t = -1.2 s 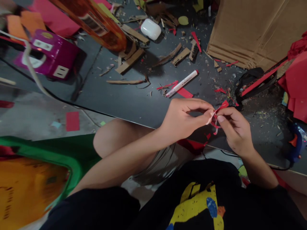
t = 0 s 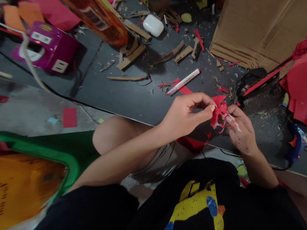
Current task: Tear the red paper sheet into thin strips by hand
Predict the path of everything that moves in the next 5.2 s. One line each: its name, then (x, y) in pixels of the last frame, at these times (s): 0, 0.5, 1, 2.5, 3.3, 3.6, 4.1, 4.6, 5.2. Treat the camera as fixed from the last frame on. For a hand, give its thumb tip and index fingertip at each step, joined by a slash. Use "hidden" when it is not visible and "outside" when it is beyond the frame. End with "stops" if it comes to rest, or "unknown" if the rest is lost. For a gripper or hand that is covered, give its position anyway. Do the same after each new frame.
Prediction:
red paper sheet: (218, 109) (215, 110) (215, 93) (219, 95) (217, 110) (217, 110) (212, 107) (202, 92) (210, 105)
left hand: (214, 107)/(214, 113) (204, 82)/(199, 99) (218, 112)/(211, 105) (221, 116)/(218, 114) (219, 116)/(218, 119) (220, 116)/(216, 120) (221, 109)/(218, 114) (209, 85)/(202, 91) (217, 94)/(212, 99)
right hand: (225, 116)/(223, 121) (230, 114)/(227, 118) (224, 121)/(214, 119) (220, 116)/(224, 111) (217, 119)/(220, 118) (220, 118)/(218, 116) (228, 111)/(225, 114) (240, 108)/(234, 110) (216, 121)/(221, 111)

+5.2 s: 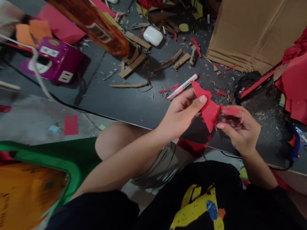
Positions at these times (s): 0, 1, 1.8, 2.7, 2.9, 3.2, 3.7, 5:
red paper sheet: (208, 109) (218, 103) (213, 101) (195, 87) (199, 91) (207, 102) (206, 100) (190, 84)
bunch of thin red paper strips: hidden hidden hidden (227, 107) (226, 107) (225, 106) (221, 105) (230, 112)
left hand: (214, 98)/(209, 102) (218, 118)/(216, 114) (222, 116)/(216, 108) (202, 95)/(197, 89) (206, 98)/(203, 96) (215, 102)/(207, 105) (211, 100)/(204, 103) unknown
right hand: (215, 124)/(219, 114) (219, 118)/(217, 119) (223, 115)/(224, 117) (237, 108)/(233, 111) (233, 109)/(228, 111) (215, 122)/(220, 108) (223, 110)/(217, 108) (235, 123)/(225, 116)

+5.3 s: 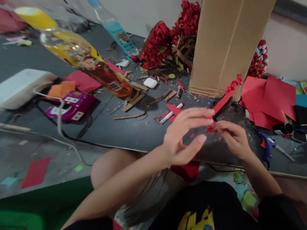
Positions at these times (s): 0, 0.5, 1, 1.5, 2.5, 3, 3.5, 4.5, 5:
bunch of thin red paper strips: (211, 128) (212, 126) (213, 122) (206, 126) (202, 130) (202, 133) (208, 143) (202, 136) (204, 136)
right hand: (217, 130)/(208, 130) (216, 122)/(210, 119) (214, 123)/(212, 113) (223, 119)/(217, 117) (201, 131)/(202, 133) (204, 128)/(205, 131) (205, 131)/(207, 134) (202, 129)/(202, 132) (203, 128)/(203, 129)

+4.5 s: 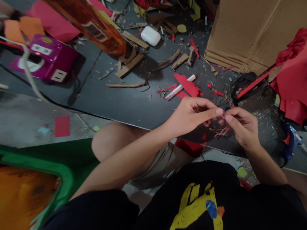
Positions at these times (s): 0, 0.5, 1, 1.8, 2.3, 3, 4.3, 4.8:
bunch of thin red paper strips: (224, 125) (226, 126) (224, 119) (221, 119) (220, 119) (220, 119) (223, 119) (222, 119)
left hand: (230, 114)/(220, 118) (223, 116)/(225, 112) (223, 117)/(223, 117) (218, 113)/(219, 114) (214, 111)/(215, 113) (215, 110)/(216, 115) (219, 113)/(219, 114) (216, 111)/(217, 114)
right hand: (224, 116)/(223, 120) (227, 115)/(224, 116) (225, 117)/(224, 114) (222, 118)/(219, 116) (219, 118)/(220, 113) (221, 118)/(223, 113) (224, 115)/(229, 111) (222, 116)/(228, 110)

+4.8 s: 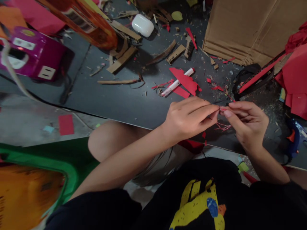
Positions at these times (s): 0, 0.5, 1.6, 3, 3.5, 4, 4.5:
bunch of thin red paper strips: (223, 116) (221, 116) (225, 115) (224, 117) (231, 108) (225, 113) (225, 113)
left hand: (216, 108)/(217, 111) (215, 108)/(215, 113) (222, 111)/(223, 109) (219, 115)/(219, 115) (221, 115)/(221, 116) (222, 114)/(224, 115) (226, 118)/(225, 119)
right hand: (222, 113)/(229, 106) (220, 115)/(226, 107) (227, 112)/(232, 106) (223, 113)/(228, 108) (225, 120)/(223, 120) (220, 122)/(220, 121) (224, 120)/(224, 122)

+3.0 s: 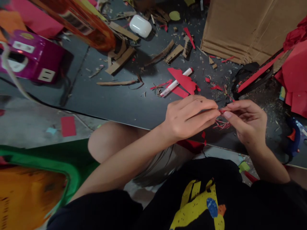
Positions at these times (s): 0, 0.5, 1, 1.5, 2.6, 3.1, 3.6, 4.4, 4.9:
bunch of thin red paper strips: (223, 117) (229, 107) (223, 112) (224, 113) (226, 111) (220, 113) (221, 116) (225, 118) (223, 113)
left hand: (217, 114)/(218, 115) (219, 115)/(219, 116) (221, 113)/(223, 115) (224, 118)/(224, 118) (222, 115)/(223, 117) (217, 113)/(218, 118) (217, 115)/(218, 120) (223, 115)/(226, 112) (219, 116)/(223, 119)
right hand: (222, 113)/(226, 108) (223, 120)/(221, 120) (219, 122)/(219, 120) (222, 120)/(222, 121) (219, 127)/(217, 128) (219, 121)/(217, 122) (223, 116)/(227, 113) (225, 114)/(232, 109) (221, 120)/(218, 121)

